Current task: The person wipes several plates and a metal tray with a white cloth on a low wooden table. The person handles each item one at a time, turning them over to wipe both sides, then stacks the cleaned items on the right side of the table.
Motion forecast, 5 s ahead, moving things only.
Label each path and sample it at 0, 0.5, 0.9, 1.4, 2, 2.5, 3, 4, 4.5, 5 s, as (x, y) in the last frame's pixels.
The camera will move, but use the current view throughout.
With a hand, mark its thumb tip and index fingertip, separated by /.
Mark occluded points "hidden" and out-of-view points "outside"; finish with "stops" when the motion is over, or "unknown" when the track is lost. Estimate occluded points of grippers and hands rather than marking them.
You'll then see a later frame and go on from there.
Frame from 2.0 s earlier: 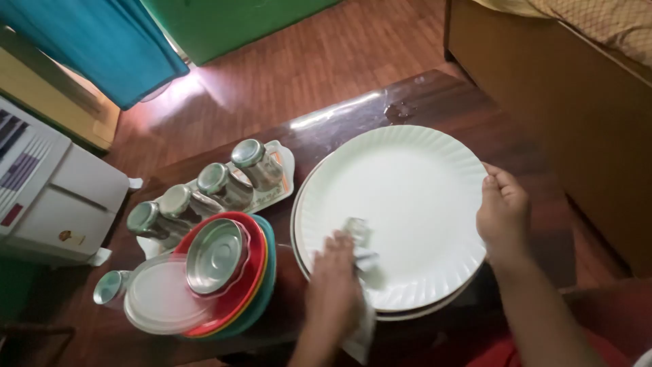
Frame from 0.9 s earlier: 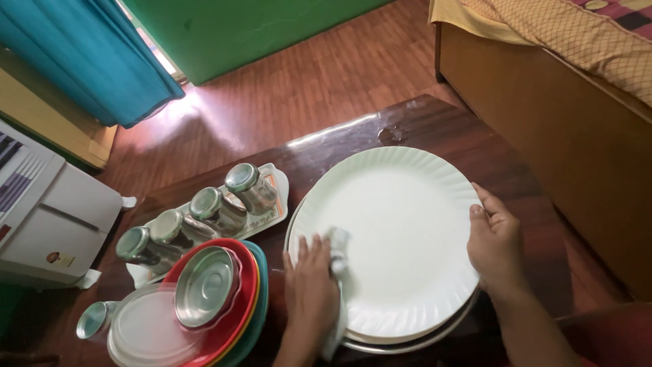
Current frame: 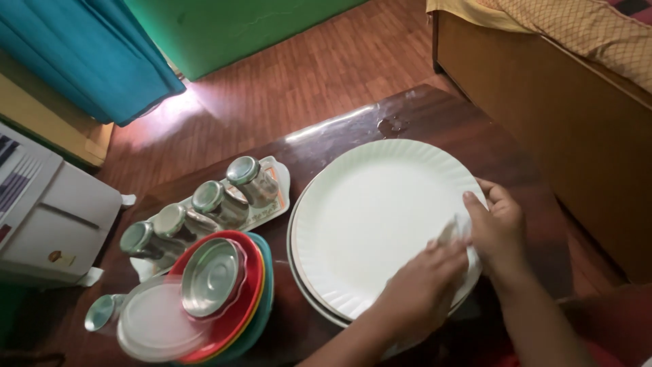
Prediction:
white cloth: (456, 250) (310, 304) outside outside (571, 365) outside outside (341, 232) (341, 239) (351, 215)
large white plate with fluted rim: (389, 232) (406, 204) (568, 243) outside outside outside outside outside hidden hidden
cream plate with flower pattern: hidden (358, 235) (358, 235) (358, 235) (358, 235) (358, 235) (358, 235) (368, 229) (372, 238) (376, 236)
left hand: (456, 281)/(467, 252) (290, 260)/(298, 253) (528, 280)/(521, 260) outside (650, 289)/(633, 279) outside outside/(646, 319) (345, 245)/(321, 218) (344, 251)/(320, 221) (349, 217)/(332, 190)
right hand: (469, 192)/(465, 183) (511, 197)/(510, 176) outside outside outside outside outside (418, 214)/(442, 179) (430, 194)/(446, 176) (443, 186)/(440, 173)

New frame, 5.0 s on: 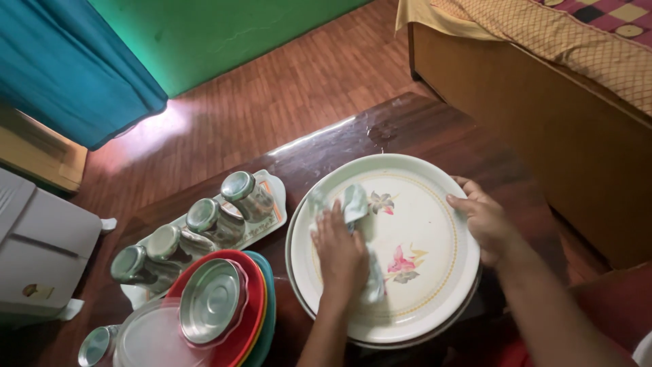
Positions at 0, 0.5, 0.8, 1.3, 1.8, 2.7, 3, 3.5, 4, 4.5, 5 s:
white cloth: (359, 229) (466, 240) (377, 352) (457, 230) (341, 226) (424, 277) (345, 225) (442, 274) (423, 270) (333, 231) (450, 263)
left hand: (357, 232)/(337, 205) (449, 276)/(467, 234) (356, 339)/(373, 335) (461, 252)/(458, 216) (337, 223)/(326, 201) (413, 304)/(417, 268) (348, 224)/(329, 201) (438, 310)/(436, 281) (424, 294)/(402, 252) (335, 226)/(318, 206) (439, 290)/(446, 257)
right hand: (448, 194)/(442, 181) (479, 180)/(440, 189) (455, 195)/(438, 189) stops

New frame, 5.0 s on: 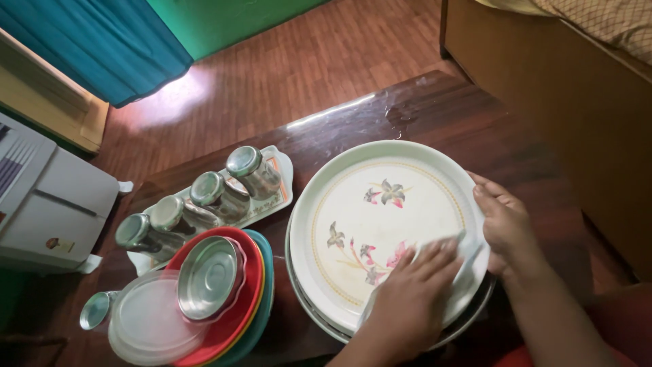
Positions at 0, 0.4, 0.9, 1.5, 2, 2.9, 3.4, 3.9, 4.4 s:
white cloth: (461, 263) (469, 248) (338, 203) (462, 213) (344, 246) (355, 260) (433, 166) (399, 283) (404, 275)
cream plate with flower pattern: (388, 240) (389, 242) (392, 240) (388, 245) (389, 239) (388, 234) (386, 228) (389, 232) (377, 211)
left hand: (445, 291)/(456, 256) (467, 262)/(467, 222) (342, 204)/(329, 182) (465, 235)/(451, 199) (347, 239)/(328, 213) (353, 274)/(346, 242) (436, 181)/(423, 147) (412, 306)/(380, 269) (403, 302)/(393, 256)
right hand: (477, 187)/(460, 177) (477, 189)/(459, 180) (478, 186)/(458, 176) (474, 187)/(458, 179) (476, 187)/(459, 176) (477, 184)/(460, 175) (477, 184)/(460, 173) (477, 183)/(464, 172) (504, 168)/(461, 166)

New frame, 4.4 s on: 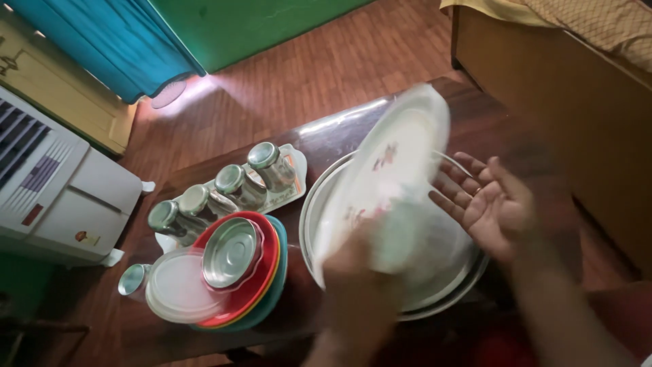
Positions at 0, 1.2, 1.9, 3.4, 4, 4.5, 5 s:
white cloth: (402, 234) (427, 204) (475, 247) (475, 191) (472, 183) (395, 154) (392, 256)
cream plate with flower pattern: (382, 183) (413, 235) (411, 233) (424, 231) (424, 232) (436, 231) (456, 172)
left hand: (402, 257)/(394, 219) (446, 223)/(410, 190) (487, 286)/(478, 251) (496, 229)/(502, 200) (497, 220)/(497, 189) (400, 153)/(397, 155) (366, 199)/(349, 199)
right hand: (494, 157)/(458, 157) (476, 183)/(466, 181) (476, 191)/(469, 186) (506, 186)/(486, 185) (521, 176)/(488, 182) (529, 198)/(497, 190) (579, 199)/(540, 167)

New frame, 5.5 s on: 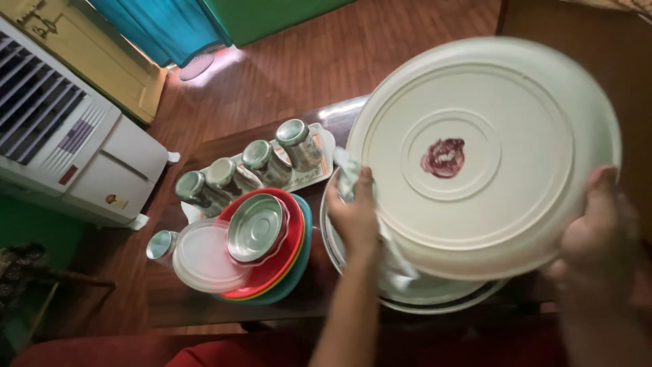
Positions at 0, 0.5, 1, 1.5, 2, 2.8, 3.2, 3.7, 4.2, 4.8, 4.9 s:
white cloth: (377, 229) (352, 148) (498, 195) (479, 180) (394, 253) outside outside outside outside outside outside
cream plate with flower pattern: (474, 158) (460, 212) (424, 276) (427, 266) (471, 146) hidden outside outside hidden outside outside
left hand: (373, 171)/(349, 168) (377, 160)/(349, 128) (462, 227)/(484, 161) (447, 208)/(452, 137) (388, 201)/(378, 194) outside outside outside outside outside outside
right hand: (594, 176)/(559, 159) (557, 192)/(536, 191) (516, 259)/(494, 223) (519, 257)/(513, 222) (566, 183)/(571, 160) outside outside outside outside outside outside

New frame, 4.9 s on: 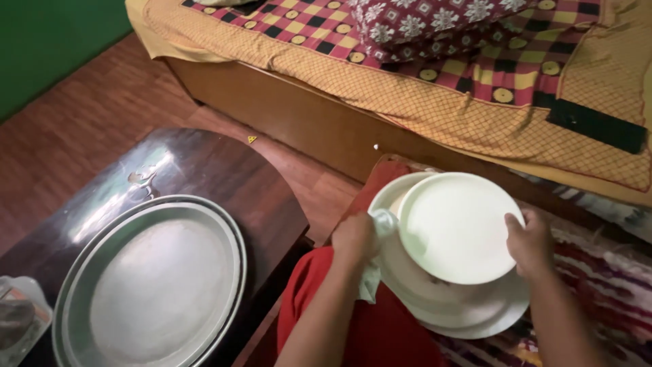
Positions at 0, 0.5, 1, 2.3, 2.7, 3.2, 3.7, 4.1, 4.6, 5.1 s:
white cloth: (375, 245) (371, 216) (141, 276) (112, 306) (136, 254) (204, 256) (116, 354) (127, 342) (153, 322) (201, 264)
small plain white plate: (461, 227) (435, 241) (419, 270) hidden hidden hidden hidden hidden hidden hidden
cream plate with flower pattern: (433, 260) (392, 291) (392, 291) hidden hidden hidden hidden hidden hidden hidden
round metal tray: (153, 287) (153, 287) (148, 298) (165, 290) stops
left hand: (369, 236)/(366, 231) (362, 218)/(356, 198) (162, 279)/(92, 253) (114, 315)/(69, 295) (137, 259)/(112, 243) (202, 265)/(211, 234) (108, 345)/(126, 307) (107, 343)/(128, 294) (130, 327)/(142, 294) (211, 289)/(208, 260)
right hand: (507, 214)/(512, 215) (445, 201)/(457, 193) (204, 225)/(205, 209) (219, 241)/(199, 207) (219, 239)/(198, 211) (215, 196)/(195, 207) (211, 206)/(200, 206) (211, 207)/(200, 208) (209, 208)/(199, 208) (215, 204)/(204, 209)

